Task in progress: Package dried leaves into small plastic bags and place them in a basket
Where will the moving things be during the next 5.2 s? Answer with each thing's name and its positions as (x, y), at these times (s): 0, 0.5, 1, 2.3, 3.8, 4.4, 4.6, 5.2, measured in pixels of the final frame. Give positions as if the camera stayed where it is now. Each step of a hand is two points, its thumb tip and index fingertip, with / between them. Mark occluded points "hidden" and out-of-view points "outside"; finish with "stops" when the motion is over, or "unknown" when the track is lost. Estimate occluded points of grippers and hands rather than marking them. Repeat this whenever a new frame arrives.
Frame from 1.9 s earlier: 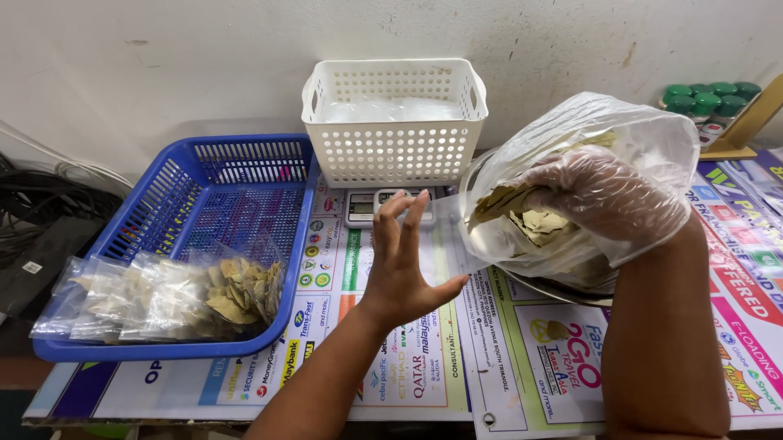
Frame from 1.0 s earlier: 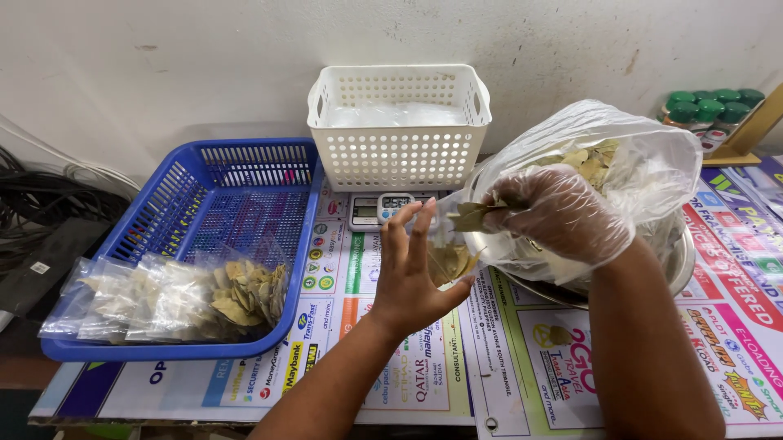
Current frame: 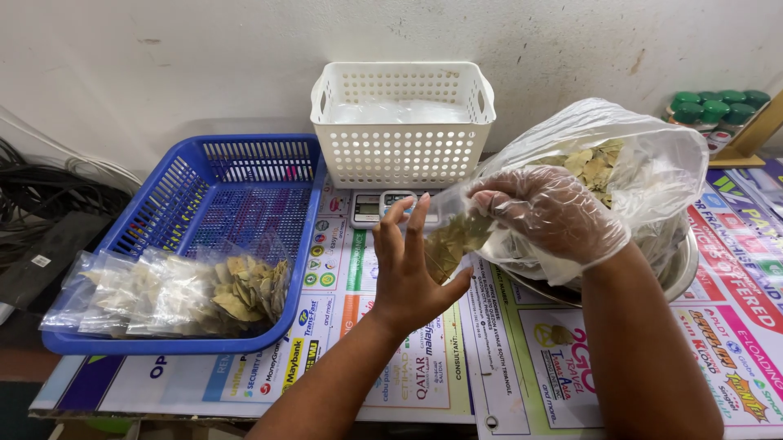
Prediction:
handful of dried bay leaves: hidden hidden hidden hidden (557, 193) (570, 177) (573, 168) (564, 183)
left hand: (466, 270)/(427, 193) (425, 236)/(386, 186) (428, 254)/(418, 185) (421, 254)/(419, 189) (421, 241)/(426, 193) stops

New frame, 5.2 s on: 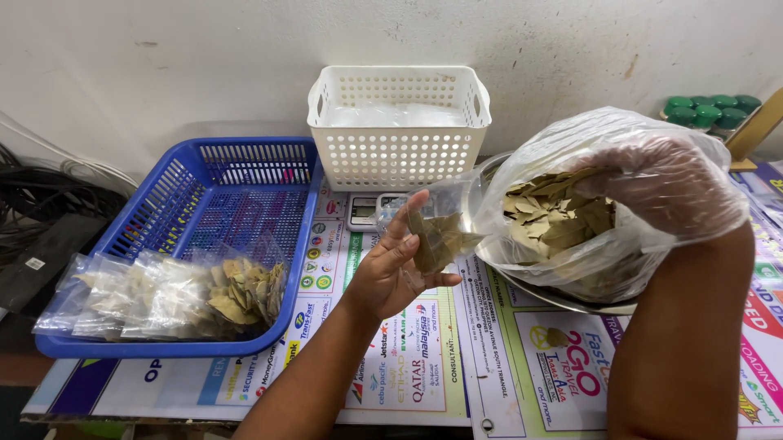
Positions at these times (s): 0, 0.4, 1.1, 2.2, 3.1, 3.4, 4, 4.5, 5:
small clear plastic bag: (440, 232) (441, 233) (444, 235) (470, 240) (472, 238) (479, 242) (476, 240) (470, 235) (476, 237)
bunch of dried bay leaves: (440, 241) (441, 241) (444, 244) (463, 249) hidden hidden hidden hidden hidden
handful of dried bay leaves: (563, 186) (575, 179) (552, 150) (533, 209) (513, 221) (537, 216) (519, 206) (544, 207) (561, 213)
left hand: (417, 241)/(422, 196) (417, 243)/(424, 196) (423, 249)/(427, 198) (442, 262)/(447, 206) (452, 267)/(451, 209) (458, 270)/(459, 215) (455, 268)/(458, 214) (445, 261)/(447, 207) (448, 267)/(453, 213)
right hand: (579, 189)/(572, 175) (592, 184)/(586, 163) (571, 155)/(581, 135) (540, 212)/(522, 199) (498, 215)/(491, 192) (538, 187)/(529, 178) (519, 192)/(513, 174) (550, 196)/(543, 177) (567, 202)/(559, 184)

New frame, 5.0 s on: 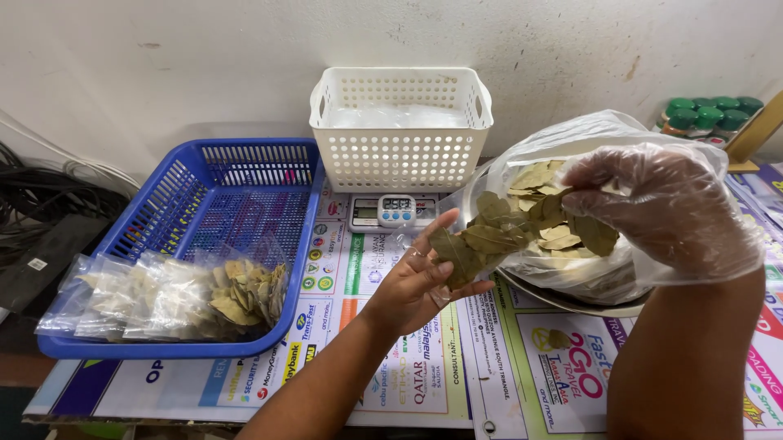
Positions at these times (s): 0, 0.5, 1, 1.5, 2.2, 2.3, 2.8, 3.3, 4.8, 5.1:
small clear plastic bag: (477, 238) (476, 248) (477, 246) (468, 242) (462, 239) (465, 241) (448, 239) (432, 223) (232, 271) (257, 280)
handful of dried bay leaves: (563, 215) (534, 220) (530, 222) (479, 229) (481, 220) (478, 225) (447, 233) (433, 216) (251, 256) (273, 270)
left hand: (449, 269)/(454, 215) (449, 277)/(456, 219) (449, 275)/(456, 217) (452, 272)/(461, 217) (448, 270)/(462, 217) (453, 274)/(466, 225) (450, 265)/(468, 223) (427, 251)/(446, 210) (233, 263)/(224, 220) (264, 287)/(265, 252)
right hand: (568, 204)/(561, 186) (533, 195)/(532, 180) (527, 200)/(529, 183) (479, 204)/(478, 191) (527, 202)/(521, 191) (515, 198)/(515, 190) (469, 206)/(455, 197) (480, 218)/(482, 210) (521, 206)/(515, 178) (515, 215)/(509, 187)

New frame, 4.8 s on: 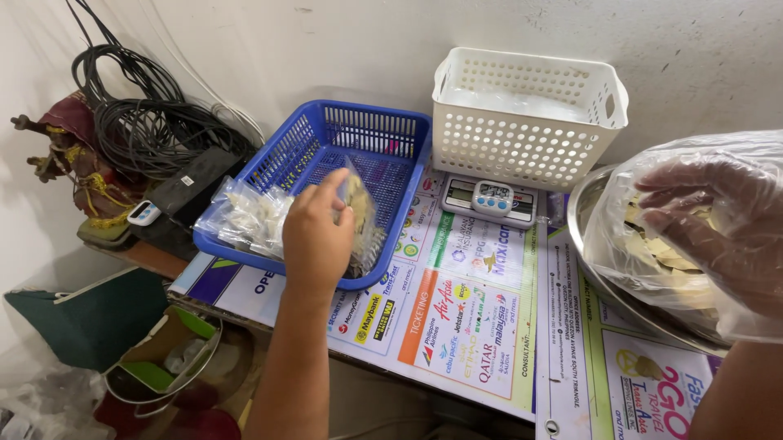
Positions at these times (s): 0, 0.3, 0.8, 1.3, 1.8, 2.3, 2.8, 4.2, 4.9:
small clear plastic bag: (355, 210) (366, 226) (385, 230) stops
small clear plastic bag: hidden hidden hidden hidden hidden (529, 84) (557, 190) (552, 233) (550, 238)
handful of dried bay leaves: (355, 208) (367, 226) (379, 226) hidden hidden hidden hidden hidden hidden
left hand: (339, 211)/(341, 171) (357, 240)/(365, 209) (392, 238)/(367, 191) (480, 194)/(450, 166) (481, 100)/(476, 86) (515, 64)/(520, 67) (526, 205)/(527, 199) (547, 270)/(545, 182) (555, 280)/(549, 190)
right hand: (647, 215)/(647, 183) (638, 222)/(638, 191) (739, 214)/(734, 174) unknown

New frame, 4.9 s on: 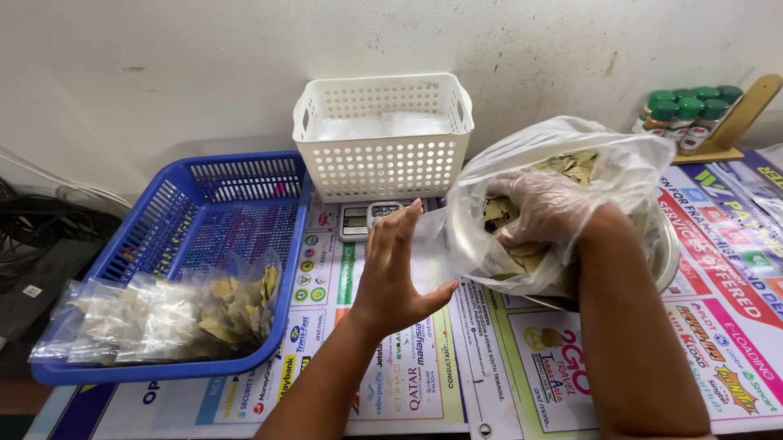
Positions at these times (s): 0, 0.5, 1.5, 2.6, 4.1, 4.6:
small bunch of dried bay leaves: (499, 213) (501, 213) (536, 190) (518, 201) (432, 261) (432, 261)
right hand: (502, 238)/(486, 181) (494, 242)/(512, 206) (537, 192)/(544, 165) (537, 213)/(518, 186) (548, 262)/(521, 199) (534, 243)/(509, 234)

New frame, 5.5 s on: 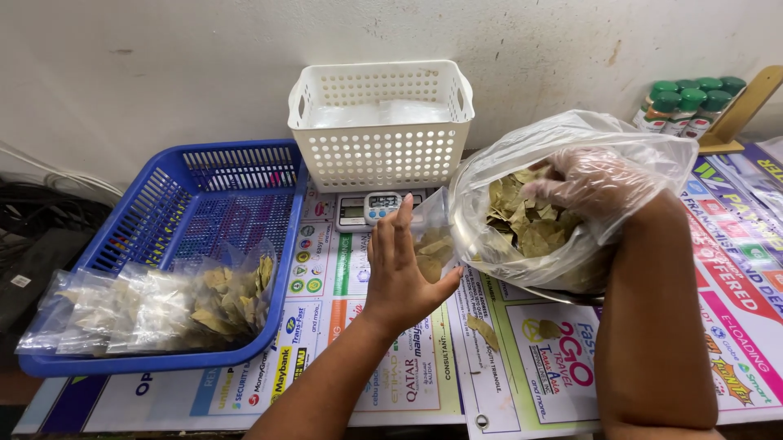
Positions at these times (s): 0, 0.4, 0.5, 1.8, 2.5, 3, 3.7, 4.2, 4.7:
small clear plastic bag: (431, 242) (431, 243) (434, 242) (423, 235) (426, 235) (427, 235) (429, 238) (425, 239) (419, 219)
pinch of dried bay leaves: (529, 186) (508, 193) (515, 178) (422, 241) (425, 240) (426, 241) hidden hidden hidden
pinch of dried bay leaves: hidden hidden hidden (544, 180) (549, 183) (470, 208) (431, 243) (424, 243) (417, 218)
left hand: (460, 273)/(410, 199) (462, 276)/(414, 200) (462, 277)/(415, 201) (456, 268)/(393, 194) (459, 271)/(401, 197) (458, 267)/(406, 198) (443, 271)/(405, 195) (468, 272)/(389, 193) (378, 215)/(409, 187)
right hand: (531, 192)/(541, 184) (526, 208)/(506, 193) (531, 189)/(513, 174) (527, 199)/(548, 167) (559, 188)/(549, 176) (481, 214)/(470, 200) (450, 235)/(436, 232) (451, 248)/(441, 248) (449, 220)/(442, 221)

